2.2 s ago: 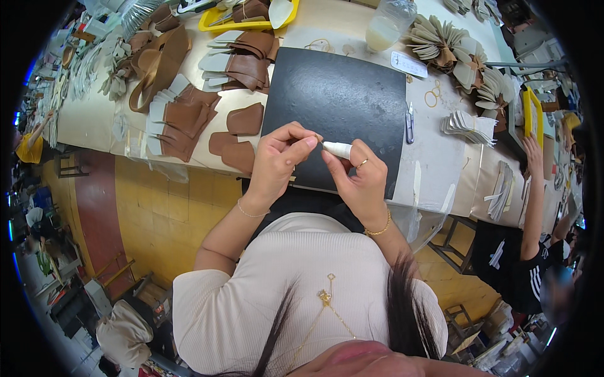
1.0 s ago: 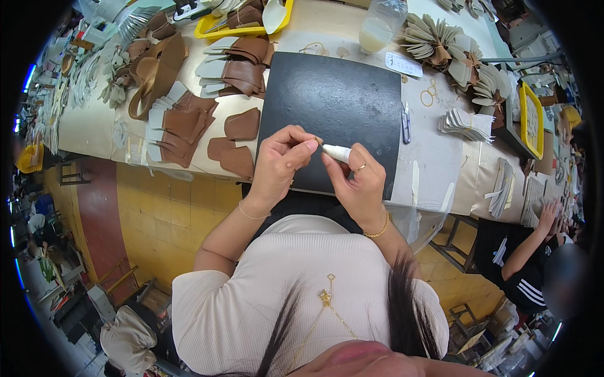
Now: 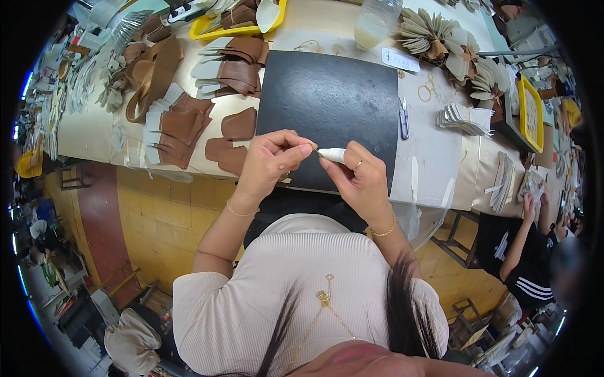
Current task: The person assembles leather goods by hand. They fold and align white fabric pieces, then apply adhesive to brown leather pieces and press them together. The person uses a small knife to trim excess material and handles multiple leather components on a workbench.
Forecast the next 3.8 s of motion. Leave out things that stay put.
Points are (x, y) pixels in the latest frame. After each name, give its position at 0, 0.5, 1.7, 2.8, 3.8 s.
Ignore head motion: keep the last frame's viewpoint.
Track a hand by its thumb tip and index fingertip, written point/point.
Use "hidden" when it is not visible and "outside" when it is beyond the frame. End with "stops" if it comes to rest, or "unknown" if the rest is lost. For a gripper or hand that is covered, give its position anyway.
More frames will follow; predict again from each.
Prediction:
sewing needle with brown thread: (316, 150) (309, 160) (289, 111) (316, 122) (426, 120)
left hand: (307, 148)/(312, 148) (306, 155)/(310, 155) (260, 109)/(269, 109) (286, 124)/(293, 126) (315, 135)/(321, 128)
right hand: (323, 163)/(331, 160) (318, 174)/(320, 167) (313, 136)/(316, 129) (319, 135)/(325, 131) (491, 118)/(484, 110)

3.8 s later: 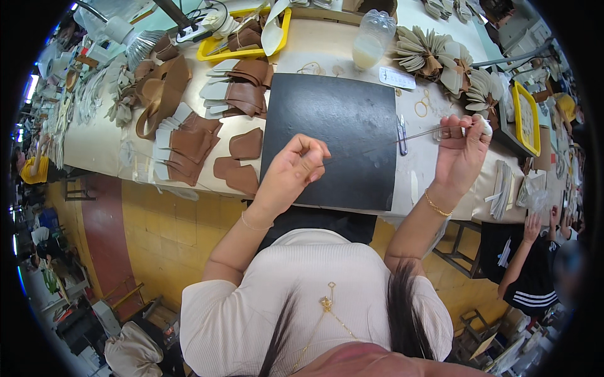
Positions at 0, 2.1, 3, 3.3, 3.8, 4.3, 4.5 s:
small slotted brown leather piece: hidden (159, 77) (300, 113) (334, 135) (330, 143) (331, 138) (330, 131)
left hand: (318, 153)/(323, 147) (190, 74)/(189, 74) (271, 125)/(266, 125) (231, 113)/(234, 111) (145, 111)/(145, 107) (133, 106)/(135, 100) (119, 103)/(119, 97)
right hand: (482, 127)/(475, 121) (364, 134)/(366, 131) (340, 129)/(332, 127) (359, 130)/(358, 136) (348, 136)/(353, 140) stops

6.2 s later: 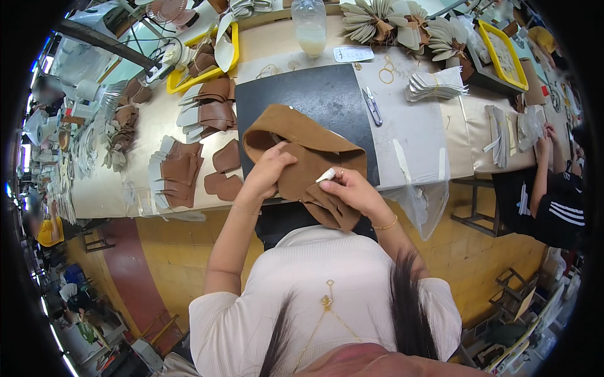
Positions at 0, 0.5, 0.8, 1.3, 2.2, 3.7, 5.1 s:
sewing needle with brown thread: hidden hidden hidden hidden (298, 144) (311, 146) (306, 148)
small slotted brown leather piece: (326, 203) (379, 154) (319, 162) (302, 159) (302, 166) (306, 171) (307, 176)
brown suede shoe upper: (302, 156) (309, 143) (298, 137) (279, 133) (286, 129) (289, 152) (292, 156)
left hand: (297, 155)/(301, 144) (297, 138)/(301, 127) (295, 133)/(304, 125) (298, 148)/(289, 122) (296, 150)/(291, 136) (289, 137)/(292, 130) (293, 152)/(293, 141)
right hand: (324, 185)/(322, 184) (384, 133)/(386, 131) (321, 140)/(324, 135) (323, 130)/(329, 125) (306, 154)/(313, 154) (318, 156)/(321, 153) (310, 152)/(316, 151)

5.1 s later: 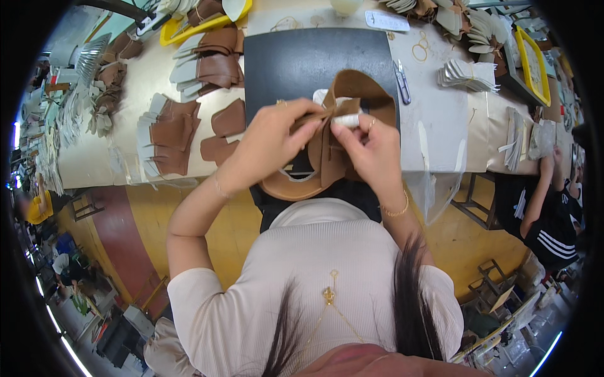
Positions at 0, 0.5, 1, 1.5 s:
sewing needle with brown thread: (330, 120) (318, 100) (322, 120) (328, 117)
small slotted brown leather piece: (328, 154) (322, 137) (317, 141) (326, 131)
brown suede shoe upper: (326, 137) (324, 128) (323, 127) (321, 122)
left hand: (316, 124)/(316, 110) (304, 104)/(306, 97) (290, 129)/(288, 108) (312, 107)/(315, 100)
right hand: (335, 126)/(341, 124) (321, 106)/(328, 110) (324, 132)/(324, 121) (345, 116)/(356, 102)

